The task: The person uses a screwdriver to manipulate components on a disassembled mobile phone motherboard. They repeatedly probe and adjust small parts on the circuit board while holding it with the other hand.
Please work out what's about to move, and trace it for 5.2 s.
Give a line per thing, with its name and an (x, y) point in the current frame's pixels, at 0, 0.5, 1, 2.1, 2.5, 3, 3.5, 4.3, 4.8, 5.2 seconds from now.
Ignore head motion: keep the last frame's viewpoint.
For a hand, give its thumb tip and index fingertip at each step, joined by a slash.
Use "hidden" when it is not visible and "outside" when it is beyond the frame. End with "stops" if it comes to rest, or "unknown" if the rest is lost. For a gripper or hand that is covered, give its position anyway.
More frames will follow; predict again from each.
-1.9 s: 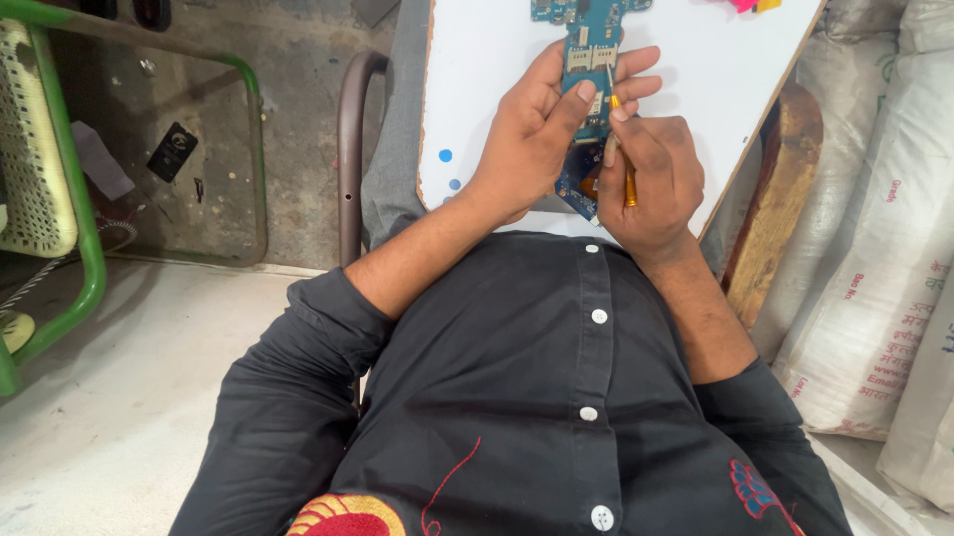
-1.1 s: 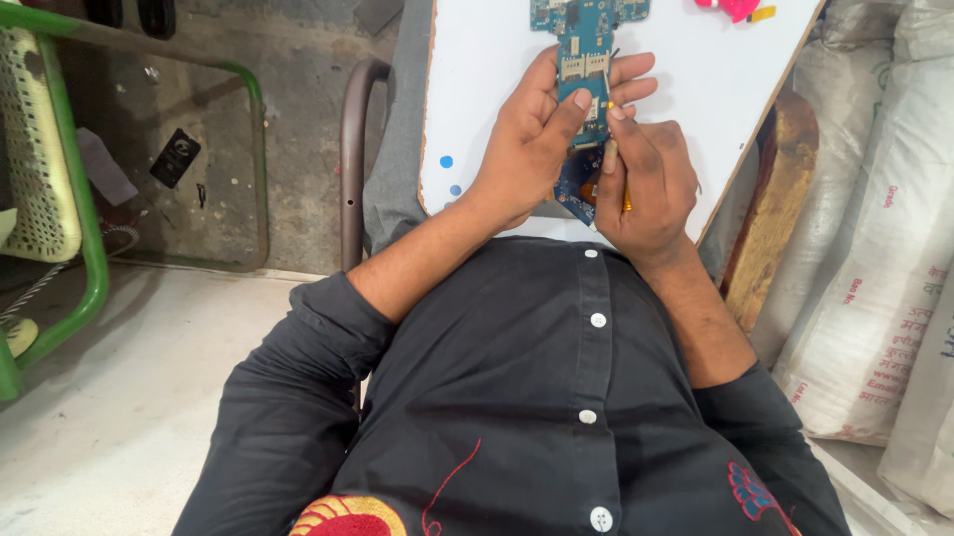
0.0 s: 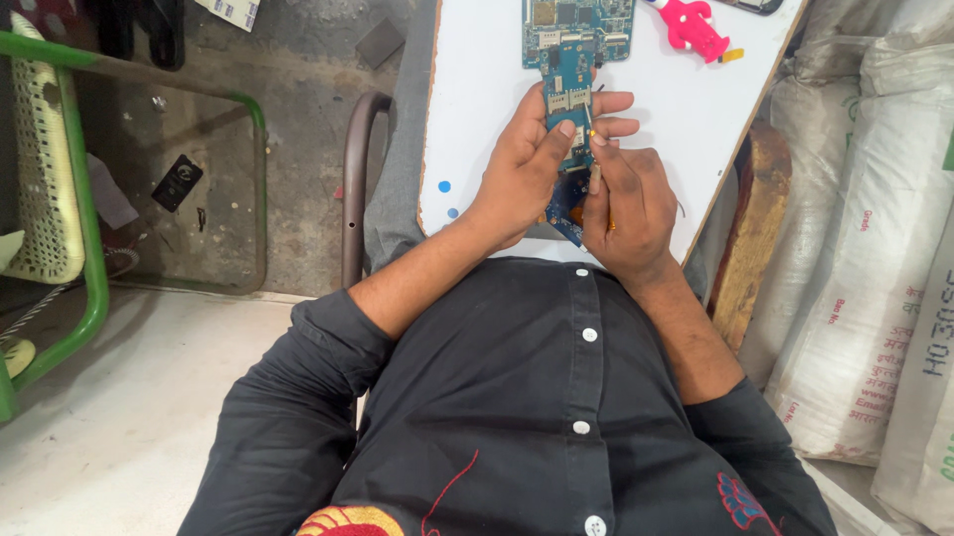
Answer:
narrow teal phone motherboard: (569, 107) (569, 107) (569, 107) (574, 107) (589, 113) (592, 115) (596, 125) (579, 129) (581, 126) (584, 135)
gold precision screwdriver: (601, 170) (600, 170) (599, 168) (618, 173) (623, 176) (625, 181) (624, 196) (624, 184) stops
left hand: (569, 120)/(594, 72) (569, 121)/(595, 73) (568, 120)/(597, 75) (574, 122)/(603, 74) (588, 129)/(625, 98) (593, 145)/(624, 99) (612, 175)/(592, 36) (585, 147)/(610, 71) (586, 142)/(614, 68) (591, 147)/(622, 76)
right hand: (598, 171)/(599, 139) (597, 171)/(599, 139) (597, 170)/(597, 138) (614, 166)/(615, 142) (617, 175)/(619, 145) (618, 179)/(621, 152) (617, 192)/(623, 160) (604, 183)/(620, 158) (589, 193)/(617, 155) (591, 193)/(612, 159)

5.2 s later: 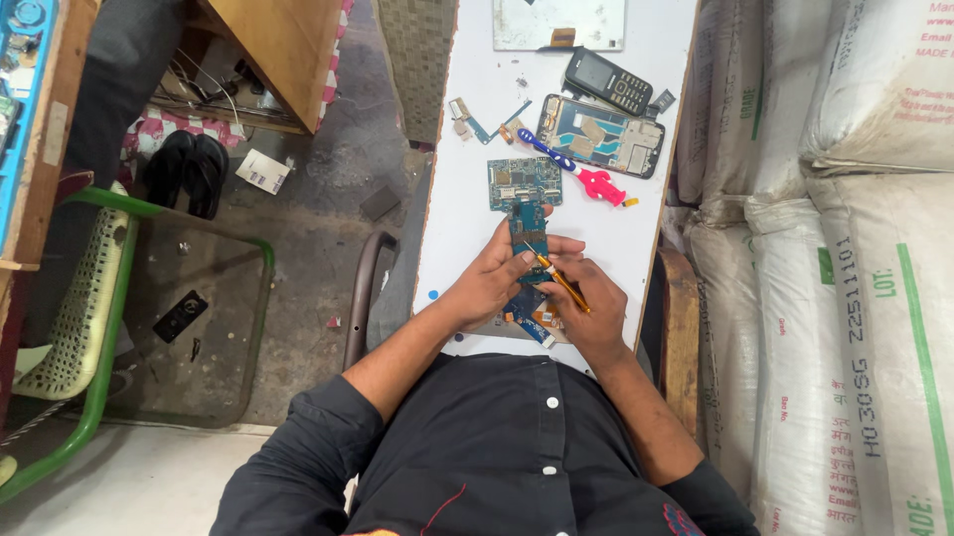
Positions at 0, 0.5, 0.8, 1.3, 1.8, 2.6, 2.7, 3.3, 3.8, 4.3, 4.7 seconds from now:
gold precision screwdriver: (558, 278) (560, 275) (566, 273) (577, 256) (603, 237) (590, 270) stops
right hand: (540, 284)/(552, 260) (548, 280)/(555, 268) (560, 274)/(558, 266) (581, 263)/(579, 239) (596, 270)/(602, 227) (619, 277)/(590, 267) (615, 280)/(587, 268) (614, 279)/(585, 272) (615, 278)/(584, 271) (600, 270)/(583, 268) (600, 268)/(584, 266)

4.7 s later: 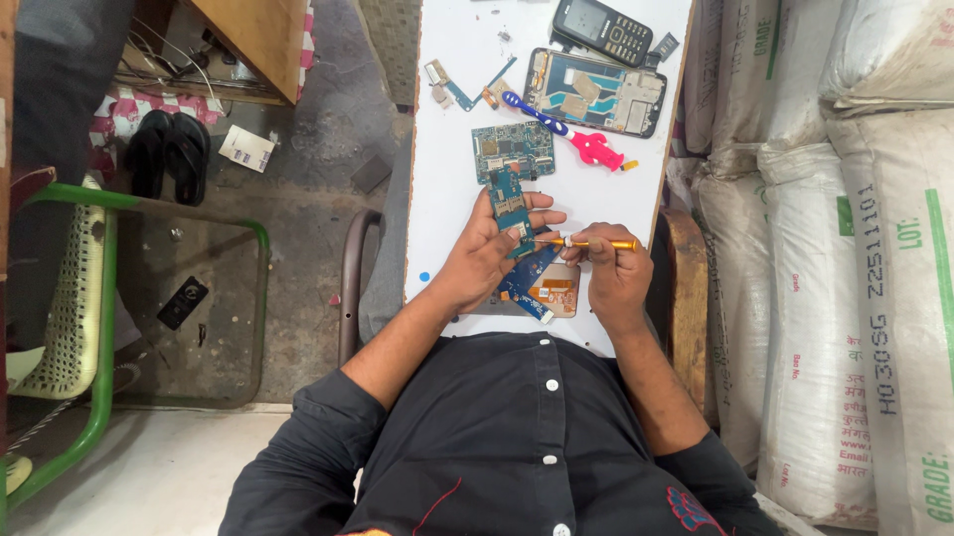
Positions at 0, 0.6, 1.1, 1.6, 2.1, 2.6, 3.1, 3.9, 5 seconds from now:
narrow teal phone motherboard: (511, 211) (511, 211) (514, 214) (514, 214) (522, 212) (532, 217) stops
left hand: (519, 230)/(525, 182) (523, 223)/(533, 190) (519, 224)/(528, 183) (518, 225)/(524, 181) (515, 219)/(542, 197) (532, 228)/(552, 204) stops
right hand: (595, 239)/(578, 237) (597, 248)/(575, 241) (600, 243)/(576, 240) (601, 248)/(577, 238) (556, 252)/(555, 236) (544, 258)/(558, 248) (542, 258)/(553, 250) stops

